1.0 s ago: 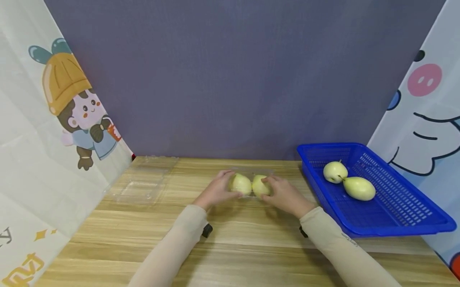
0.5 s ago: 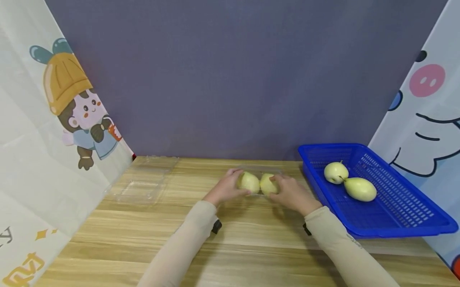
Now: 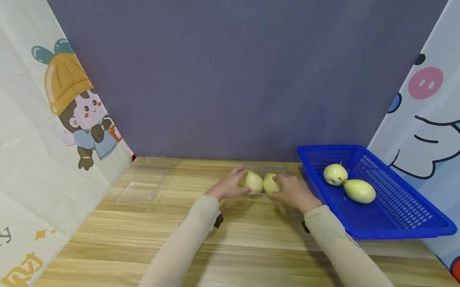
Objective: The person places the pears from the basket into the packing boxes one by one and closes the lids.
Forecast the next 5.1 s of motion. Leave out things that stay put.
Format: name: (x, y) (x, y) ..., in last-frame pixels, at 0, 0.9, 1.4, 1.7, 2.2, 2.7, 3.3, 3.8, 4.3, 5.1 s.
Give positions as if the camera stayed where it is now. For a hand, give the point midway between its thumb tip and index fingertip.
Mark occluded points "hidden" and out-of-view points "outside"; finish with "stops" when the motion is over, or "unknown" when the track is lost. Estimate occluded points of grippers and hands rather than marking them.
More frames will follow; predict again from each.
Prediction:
closed clear plastic box with two pears: (263, 182) (269, 174) (269, 170) stops
left hand: (252, 180) (258, 174) (259, 170) (258, 169) (258, 168) (257, 169) (252, 172) (238, 171) (219, 167) (184, 159)
right hand: (276, 187) (282, 177) (283, 172) (282, 171) (283, 170) (283, 170) (275, 169) (266, 171) (251, 176) (232, 178)

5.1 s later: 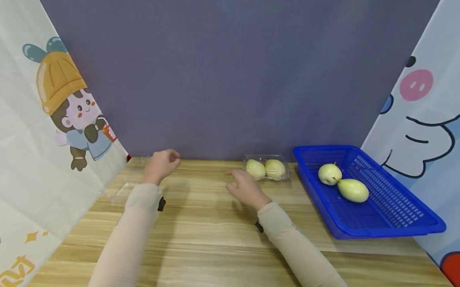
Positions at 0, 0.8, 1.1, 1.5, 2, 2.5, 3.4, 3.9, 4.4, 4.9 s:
open clear plastic clamshell box: (139, 183) (139, 183) (139, 183) (139, 183) (140, 183) (141, 183) (151, 184) (159, 184) (165, 185) (169, 186)
left hand: (180, 159) (146, 162) (138, 164) (128, 169) (116, 180) (115, 181) (122, 181) (129, 183) (138, 183) (142, 184)
right hand: (228, 178) (210, 181) (204, 183) (202, 182) (200, 187) (198, 190) (186, 195) stops

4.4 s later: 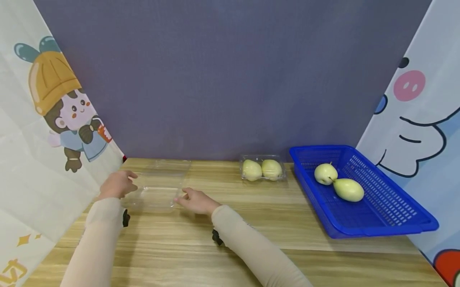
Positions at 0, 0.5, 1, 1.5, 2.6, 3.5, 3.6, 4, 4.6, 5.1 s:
open clear plastic clamshell box: (161, 186) (165, 187) (171, 187) (178, 187) (195, 189) (208, 190) stops
left hand: (134, 184) (138, 185) (145, 186) (151, 186) (170, 190) (182, 190) (184, 190) stops
right hand: (178, 194) (181, 194) (188, 193) (195, 194) (215, 198) (230, 202) (231, 202) (233, 203) (237, 201) (242, 194)

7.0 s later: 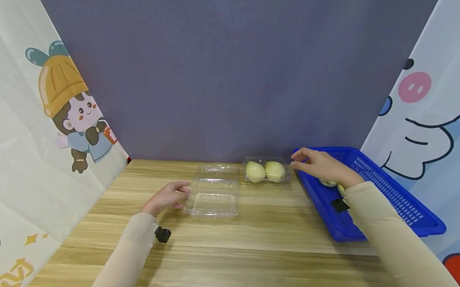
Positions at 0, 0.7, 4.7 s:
right hand: (294, 163) (317, 165) (355, 191)

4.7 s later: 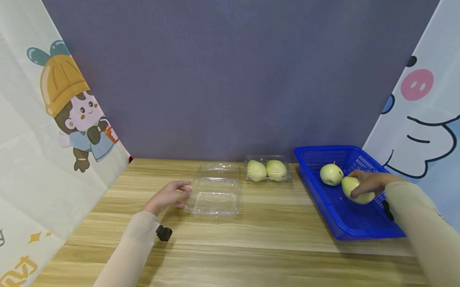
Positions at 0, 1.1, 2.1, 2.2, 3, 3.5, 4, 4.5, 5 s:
oblong yellow pear: (358, 190) (340, 174) (321, 169) (320, 168) (300, 170) (286, 171) (271, 172) (257, 175) (239, 179)
right hand: (357, 190) (337, 174) (318, 170) (316, 170) (298, 172) (284, 172) (268, 173) (255, 175) (236, 178)

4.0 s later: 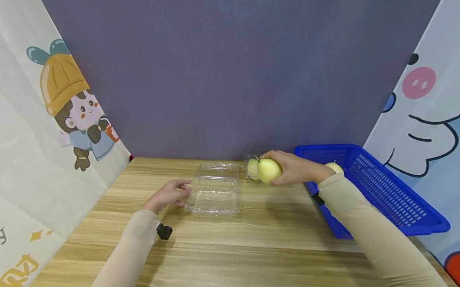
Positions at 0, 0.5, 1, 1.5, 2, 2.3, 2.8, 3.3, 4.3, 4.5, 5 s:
oblong yellow pear: (270, 171) (257, 174) (238, 178) (225, 182) (218, 183) (212, 186) (206, 191) (205, 194) (202, 196) stops
right hand: (268, 172) (255, 174) (236, 177) (223, 181) (215, 182) (210, 184) (204, 189) (203, 191) stops

